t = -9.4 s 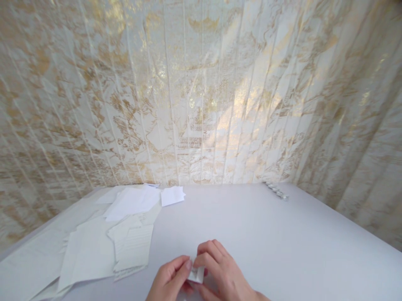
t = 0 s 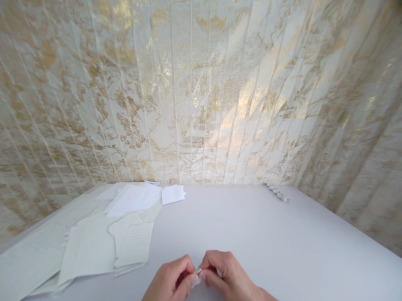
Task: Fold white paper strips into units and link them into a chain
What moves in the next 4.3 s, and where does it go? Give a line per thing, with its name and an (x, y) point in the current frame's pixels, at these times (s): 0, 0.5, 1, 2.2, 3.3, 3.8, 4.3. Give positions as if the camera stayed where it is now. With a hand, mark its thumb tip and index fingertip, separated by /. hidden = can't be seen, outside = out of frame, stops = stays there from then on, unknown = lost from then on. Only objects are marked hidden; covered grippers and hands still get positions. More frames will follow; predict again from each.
folded white paper unit: (198, 273) (197, 267) (198, 269) (200, 262) (195, 269) (199, 265) (196, 268)
left hand: (199, 272)/(189, 288) (198, 267)/(191, 270) (197, 266)/(192, 272) (194, 261)/(190, 272) unknown
right hand: (197, 272)/(204, 282) (201, 268)/(199, 263) (203, 269)/(203, 268) (205, 250)/(207, 258) (198, 266)/(201, 273) (202, 260)/(204, 267) (201, 264)/(202, 258)

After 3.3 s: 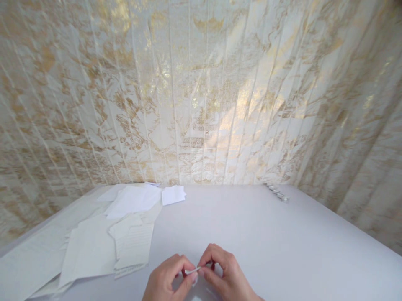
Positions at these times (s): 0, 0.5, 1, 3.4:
right hand: (199, 267)/(201, 274) (203, 260)/(204, 267) (202, 265)/(203, 259) (211, 279)/(196, 265)

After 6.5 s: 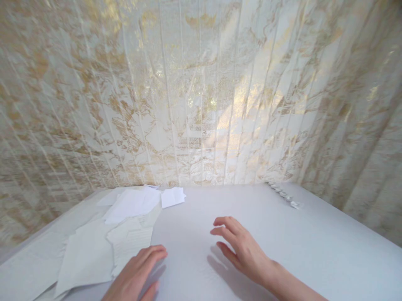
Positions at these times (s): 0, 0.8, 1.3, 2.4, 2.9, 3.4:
lined white paper strip: (133, 244) (134, 252) (133, 250) (189, 272) (191, 278) (190, 285)
left hand: (150, 280)/(167, 259) (130, 272)/(138, 254) (129, 267)/(136, 256) unknown
right hand: (222, 242)/(212, 238) (215, 257)/(202, 250) (215, 257)/(203, 252) (202, 298)/(194, 282) (195, 300)/(195, 281) (197, 299)/(193, 278)

